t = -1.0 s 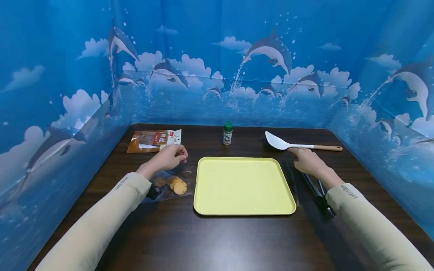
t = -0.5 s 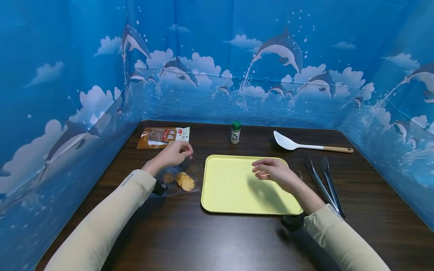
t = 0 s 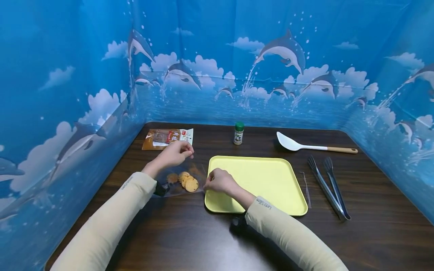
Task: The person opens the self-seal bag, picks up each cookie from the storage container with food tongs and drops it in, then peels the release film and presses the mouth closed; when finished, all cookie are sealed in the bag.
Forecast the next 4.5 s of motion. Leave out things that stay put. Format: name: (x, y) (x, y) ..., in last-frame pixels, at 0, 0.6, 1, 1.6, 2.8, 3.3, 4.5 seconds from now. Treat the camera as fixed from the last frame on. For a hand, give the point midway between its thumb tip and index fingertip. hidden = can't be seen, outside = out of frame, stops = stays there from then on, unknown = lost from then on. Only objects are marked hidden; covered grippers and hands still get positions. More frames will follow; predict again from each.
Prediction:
clear self-seal bag of cookies: (184, 181) (202, 157) (211, 166) (204, 168) (209, 168) (209, 167) hidden
left hand: (186, 152) (179, 128) (188, 136) (189, 142) stops
right hand: (202, 188) (218, 150) (228, 143) (219, 149) (229, 154) (225, 151) unknown

